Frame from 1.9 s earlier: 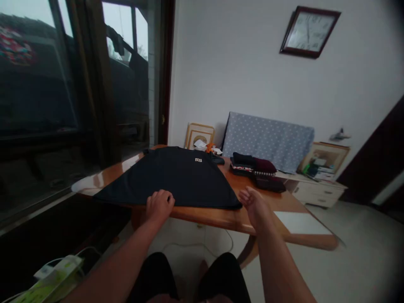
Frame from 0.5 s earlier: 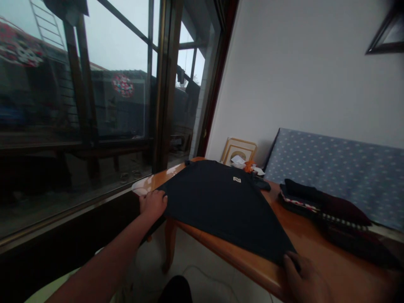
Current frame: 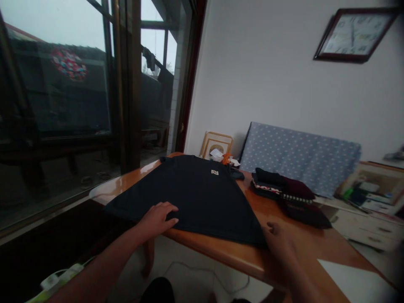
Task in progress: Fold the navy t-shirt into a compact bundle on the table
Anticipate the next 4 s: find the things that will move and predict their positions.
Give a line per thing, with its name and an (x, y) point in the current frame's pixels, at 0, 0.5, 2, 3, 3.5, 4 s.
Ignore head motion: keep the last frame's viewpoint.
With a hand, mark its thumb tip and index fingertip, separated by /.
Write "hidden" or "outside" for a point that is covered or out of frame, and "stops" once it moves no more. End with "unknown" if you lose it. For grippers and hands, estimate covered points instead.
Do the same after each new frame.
navy t-shirt: (186, 192) (188, 190) (196, 246) (187, 219) (189, 206) (191, 203)
left hand: (176, 220)/(179, 212) (190, 229)/(191, 224) outside unknown
right hand: (265, 226)/(268, 225) (257, 222)/(260, 229) unknown

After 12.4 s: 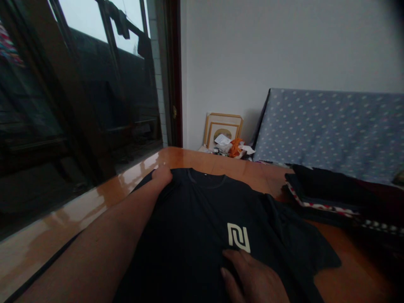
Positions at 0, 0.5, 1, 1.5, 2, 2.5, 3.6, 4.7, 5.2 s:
navy t-shirt: (189, 257) (179, 270) (176, 295) (170, 297) (162, 291) outside outside (139, 292) (152, 265)
left hand: (170, 171)/(168, 170) (156, 172)/(156, 170) (97, 221)/(91, 226) (77, 227)/(76, 228) (72, 224)/(65, 228) (159, 212)/(156, 208) (215, 247)/(208, 236) (213, 247)/(208, 237) (212, 245)/(207, 237)
right hand: (227, 273)/(221, 256) (228, 274)/(221, 257) (225, 283)/(222, 263) outside/(223, 278) outside (326, 240)/(328, 251) (342, 247)/(342, 224) (300, 285)/(299, 286) (265, 200)/(266, 208)

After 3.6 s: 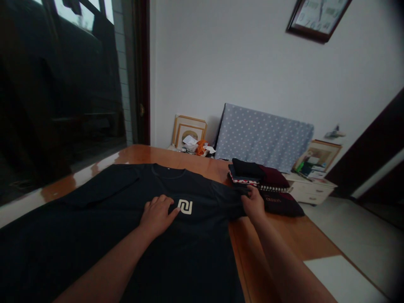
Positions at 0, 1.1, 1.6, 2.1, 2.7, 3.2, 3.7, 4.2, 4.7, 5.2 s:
navy t-shirt: (136, 248) (122, 243) (129, 233) (129, 230) (129, 233) (125, 234) (115, 248) (108, 265) (115, 283) outside
left hand: (178, 208)/(174, 205) (177, 208)/(174, 205) (176, 208)/(173, 205) (176, 209)/(173, 206) (176, 209)/(174, 206) (176, 210)/(174, 205) (177, 209)/(173, 206) (177, 220)/(172, 219) (148, 247)/(148, 234) (122, 256)/(123, 245)
right hand: (242, 196)/(245, 186) (223, 217)/(223, 218) (214, 182)/(214, 187) (207, 181)/(209, 183) (206, 180)/(208, 177) (202, 191)/(206, 184) (221, 204)/(219, 200) (230, 238)/(227, 228) unknown

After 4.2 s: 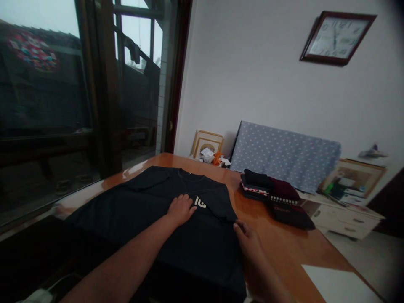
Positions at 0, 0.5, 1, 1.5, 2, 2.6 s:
navy t-shirt: (155, 223) (159, 233) (164, 243) (161, 240) (161, 247) (155, 259)
left hand: (197, 207)/(192, 207) (178, 217)/(177, 211) (163, 219)/(162, 215) (152, 214)/(153, 212) (129, 216)/(131, 213) (87, 247)/(85, 243)

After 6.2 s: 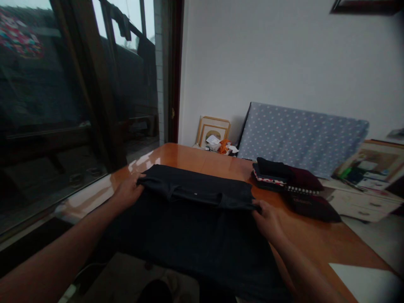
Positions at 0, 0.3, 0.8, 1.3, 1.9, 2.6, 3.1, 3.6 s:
navy t-shirt: (193, 210) (190, 219) (190, 225) (186, 228) (184, 227) (187, 222) (183, 224) (187, 205)
left hand: (146, 183)/(148, 178) (139, 194)/(142, 187) (119, 221)/(121, 213) (105, 205)/(98, 206) (100, 214)/(96, 207) (144, 210)/(140, 208) (200, 188)/(198, 188) (238, 185)/(238, 180)
right hand: (253, 208)/(250, 204) (257, 218)/(252, 212) (266, 261)/(256, 247) (232, 249)/(233, 233) (228, 274)/(223, 277) (242, 253)/(241, 256) (262, 202)/(262, 207) (252, 188)/(255, 192)

